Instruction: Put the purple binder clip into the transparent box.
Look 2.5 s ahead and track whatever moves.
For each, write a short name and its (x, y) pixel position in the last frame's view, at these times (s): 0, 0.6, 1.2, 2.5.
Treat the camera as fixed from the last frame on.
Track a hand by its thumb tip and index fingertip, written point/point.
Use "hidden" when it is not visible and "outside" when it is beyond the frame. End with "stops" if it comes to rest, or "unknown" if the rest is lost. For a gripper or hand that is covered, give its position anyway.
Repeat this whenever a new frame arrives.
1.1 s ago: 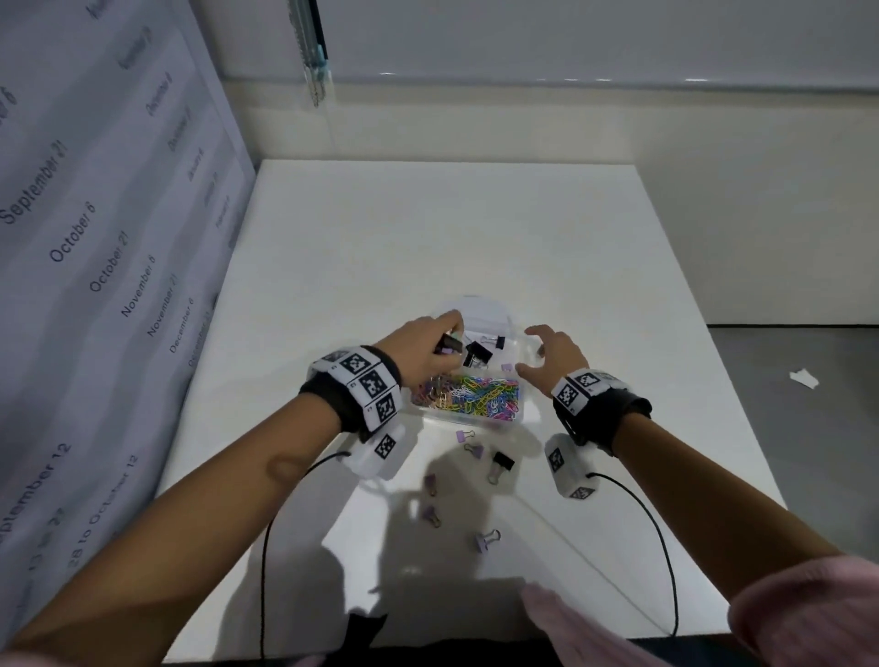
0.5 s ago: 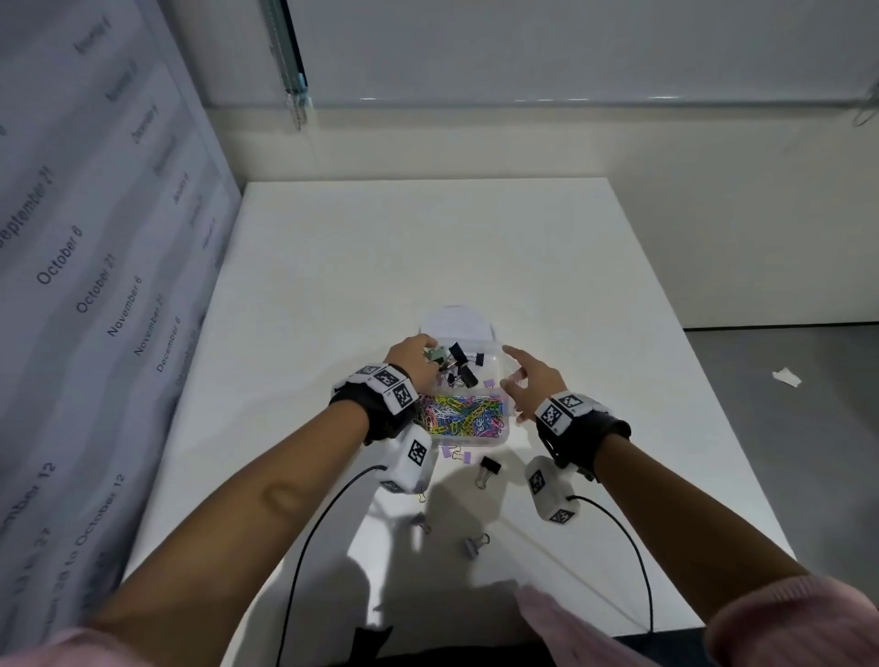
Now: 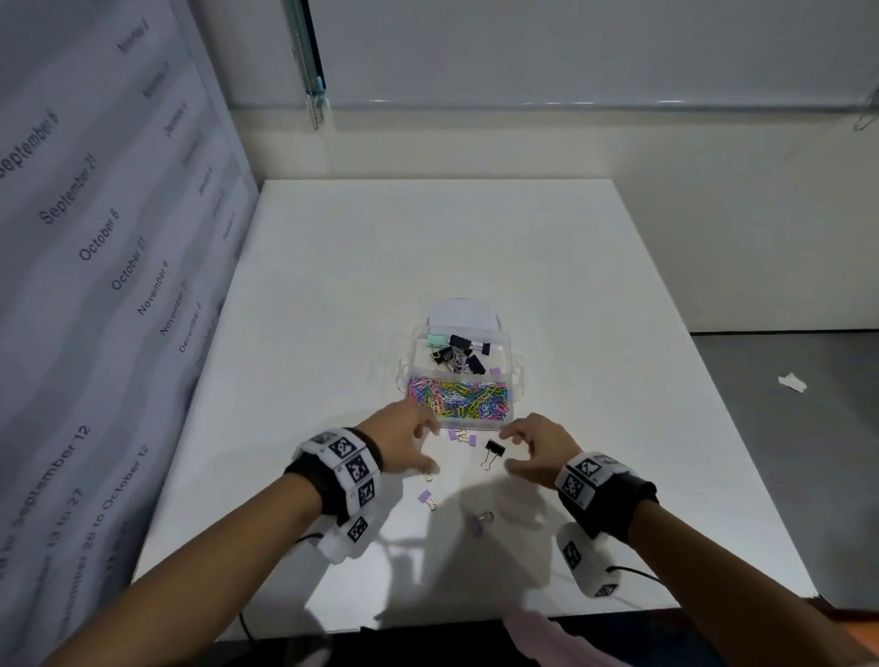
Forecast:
black binder clip: (493, 450) (477, 464) (502, 467) hidden
purple binder clip: (455, 435) (456, 461) (479, 468) hidden
purple binder clip: (427, 499) (436, 495) (446, 491) hidden
left hand: (439, 466)/(436, 433) (436, 495)/(434, 479) (448, 505)/(443, 495) (469, 478)/(488, 464)
right hand: (507, 463)/(500, 439) (467, 474)/(464, 460) (494, 477)/(493, 467) (496, 524)/(491, 519)

